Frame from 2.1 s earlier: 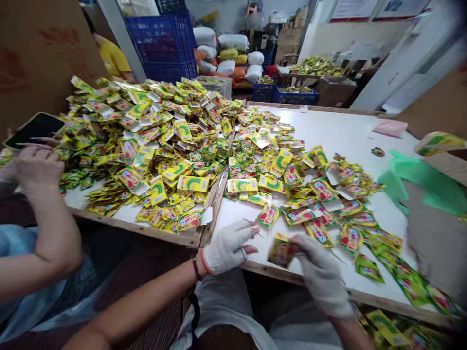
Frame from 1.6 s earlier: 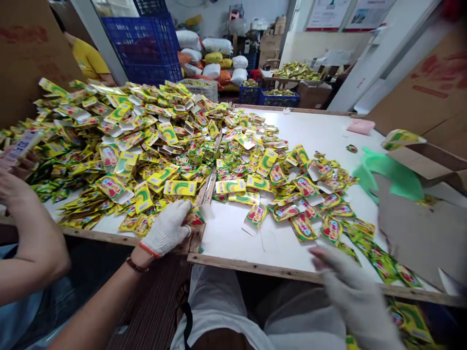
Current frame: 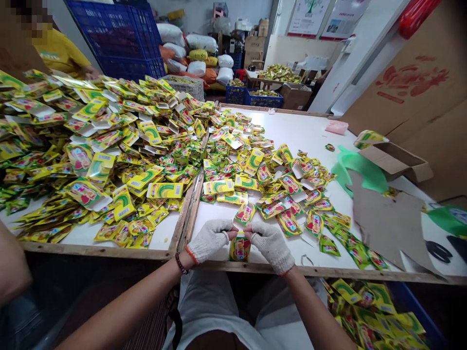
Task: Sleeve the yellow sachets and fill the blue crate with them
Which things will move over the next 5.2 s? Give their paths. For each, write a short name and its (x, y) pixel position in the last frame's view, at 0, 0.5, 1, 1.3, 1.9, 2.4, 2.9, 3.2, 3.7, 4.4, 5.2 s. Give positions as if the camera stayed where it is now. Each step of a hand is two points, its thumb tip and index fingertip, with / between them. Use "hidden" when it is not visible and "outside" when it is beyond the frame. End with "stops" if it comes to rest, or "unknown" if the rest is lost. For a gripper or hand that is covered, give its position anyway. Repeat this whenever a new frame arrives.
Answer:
yellow printed sleeve: (165, 191) (165, 191) (187, 192) (234, 234) (243, 246) (243, 246) (243, 247) (243, 250) hidden hidden hidden
yellow printed sleeve: (218, 186) (218, 186) (218, 186) (218, 186) (218, 186) (218, 186) (218, 186) (218, 186) (226, 187) (243, 243) (241, 246)
left hand: (237, 233)/(239, 236) (223, 231)/(231, 227) (179, 202)/(182, 188) (233, 231)/(229, 226) (238, 235)/(239, 230) (240, 234)/(244, 221) (242, 232)/(243, 234) (239, 246)/(245, 245) (221, 195)/(219, 187) (238, 235)/(236, 224) (240, 232)/(242, 236)
right hand: (247, 232)/(243, 231) (264, 240)/(258, 234) (286, 254)/(279, 242) (240, 241)/(233, 229) (252, 242)/(253, 232) (252, 231)/(247, 222) (248, 231)/(244, 231) (253, 246)/(243, 239) (358, 259)/(352, 252) (252, 241)/(254, 230) (249, 229)/(245, 235)

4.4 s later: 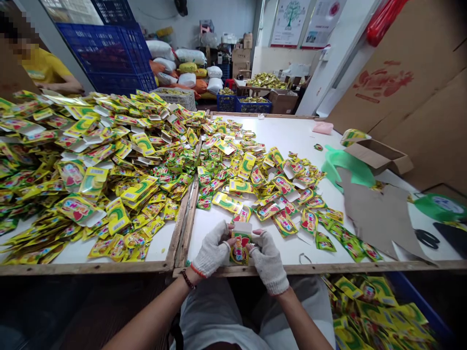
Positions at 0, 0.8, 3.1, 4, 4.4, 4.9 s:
yellow printed sleeve: hidden hidden (290, 203) (299, 193) (316, 189) (337, 183)
yellow printed sleeve: (117, 215) (117, 215) (117, 215) (117, 215) (111, 206) (240, 240)
left hand: (234, 239)/(232, 229) (236, 236)/(238, 240) (142, 227)/(158, 208) (171, 217)/(166, 208) (122, 216)/(116, 210) (233, 239)/(231, 225)
right hand: (248, 244)/(250, 232) (244, 232)/(241, 239) (286, 214)/(281, 211) (298, 198)/(287, 189) (252, 227)/(251, 223) (236, 234)/(237, 222)

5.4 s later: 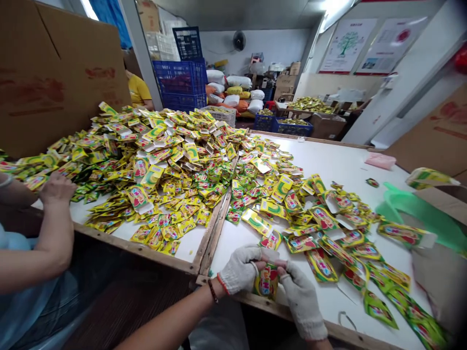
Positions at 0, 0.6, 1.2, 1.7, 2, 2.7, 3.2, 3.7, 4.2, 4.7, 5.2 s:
yellow printed sleeve: (256, 223) (256, 223) (256, 223) (256, 223) (256, 223) (256, 223) (256, 223) (261, 215) (249, 237) (256, 267) (260, 274)
small bunch of green and yellow sachets: hidden hidden hidden hidden (249, 248) (249, 268) (273, 272) (286, 276) (281, 271) (274, 273) (275, 274)
left hand: (266, 263)/(269, 264) (271, 261)/(273, 263) (267, 278)/(270, 282) (234, 215)/(238, 211) (243, 245)/(250, 242) (211, 219)/(208, 220) (272, 272)/(269, 271) (249, 218)/(257, 214) (244, 247)/(246, 236) (245, 271)/(258, 258) (251, 281)/(262, 265)
right hand: (277, 267)/(276, 264) (275, 261)/(269, 258) (282, 280)/(271, 271) (361, 306)/(356, 296) (258, 264)/(257, 248) (252, 263)/(249, 265) (275, 269)/(275, 262) (286, 272)/(286, 271) (281, 266)/(281, 264) (275, 267)/(270, 262) (278, 266)/(272, 263)

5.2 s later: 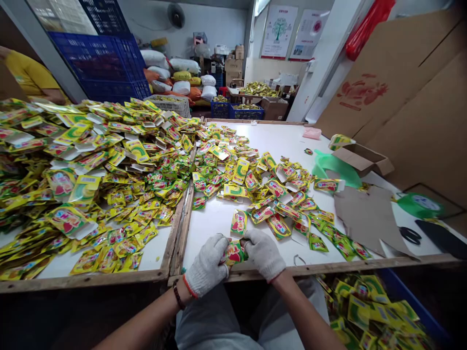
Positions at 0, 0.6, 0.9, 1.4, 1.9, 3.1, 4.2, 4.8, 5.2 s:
yellow printed sleeve: (231, 254) (232, 254) (233, 253) (235, 254) (219, 252) (213, 257) stops
yellow printed sleeve: (239, 223) (239, 223) (239, 223) (239, 223) (239, 223) (237, 221) (244, 239) (249, 238) (237, 241)
small bunch of green and yellow sachets: (244, 249) (247, 251) (247, 251) (247, 253) (255, 237) (270, 240) (264, 242) (261, 237) hidden
left hand: (224, 263)/(232, 245) (223, 261)/(232, 243) (220, 260)/(233, 242) (223, 260)/(238, 243) (219, 257)/(220, 236) (236, 215)/(243, 214) (244, 249)/(241, 235) (238, 244)/(245, 231) (232, 249)/(239, 232)
right hand: (245, 241)/(240, 240) (246, 247)/(243, 248) (244, 247)/(243, 252) (245, 249)/(242, 255) (264, 233)/(266, 237) (270, 237)/(267, 234) (263, 239)/(259, 237) (261, 234)/(260, 238) (243, 245)/(233, 245)

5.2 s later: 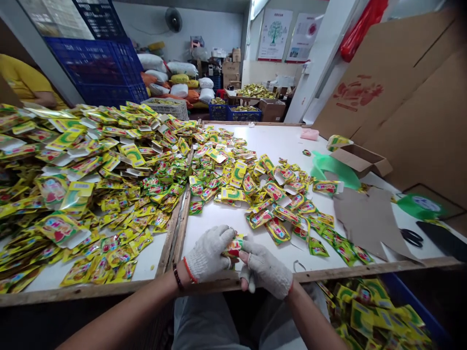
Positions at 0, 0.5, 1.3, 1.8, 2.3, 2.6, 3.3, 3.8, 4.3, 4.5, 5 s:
yellow printed sleeve: (234, 248) (230, 260) stops
small bunch of green and yellow sachets: hidden hidden (225, 232) (230, 230) (226, 228) (236, 233) (248, 229) (257, 223) (254, 238) (255, 238) hidden
yellow printed sleeve: hidden (231, 195) (231, 195) (231, 195) (231, 195) (231, 195) (218, 218) (233, 228) (237, 242) (241, 243) (252, 246)
left hand: (229, 257)/(236, 239) (195, 208)/(202, 204) (168, 203)/(169, 204) (176, 208)/(175, 211) (222, 228)/(217, 222) (225, 211)/(221, 215) (215, 227)/(220, 211) (231, 240)/(231, 224) (226, 249)/(237, 231) (229, 251)/(242, 234) (234, 252)/(250, 235)
right hand: (239, 254)/(229, 253) (227, 228)/(226, 230) (229, 228)/(234, 235) (232, 228)/(233, 233) (232, 223)/(232, 226) (236, 228)/(238, 229) (253, 223)/(253, 226) (255, 219)/(253, 217) (253, 237)/(253, 236) (257, 238)/(255, 238) (261, 248)/(258, 252)

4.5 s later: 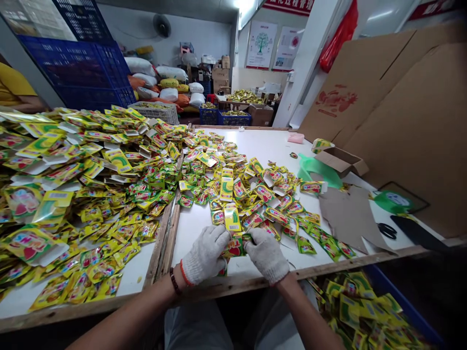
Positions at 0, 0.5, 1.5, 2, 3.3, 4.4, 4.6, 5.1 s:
yellow printed sleeve: (233, 247) (244, 249) (257, 268) (257, 268) (257, 268) (257, 268) (257, 268) hidden
yellow printed sleeve: hidden hidden (274, 232) (274, 232) (272, 243) (264, 241) (265, 239) (264, 255)
small bunch of yellow sachets: hidden hidden hidden (307, 222) hidden (284, 237) (284, 243) (288, 252)
left hand: (221, 256)/(234, 238) (226, 257)/(241, 239) (257, 231)/(266, 229) (283, 224)/(286, 212) (277, 257)/(271, 234) (278, 234)/(282, 240) (277, 245)/(275, 237) (252, 260)/(261, 244)
right hand: (248, 241)/(246, 241) (252, 251)/(249, 255) (316, 205)/(318, 204) (308, 214)/(310, 213) unknown

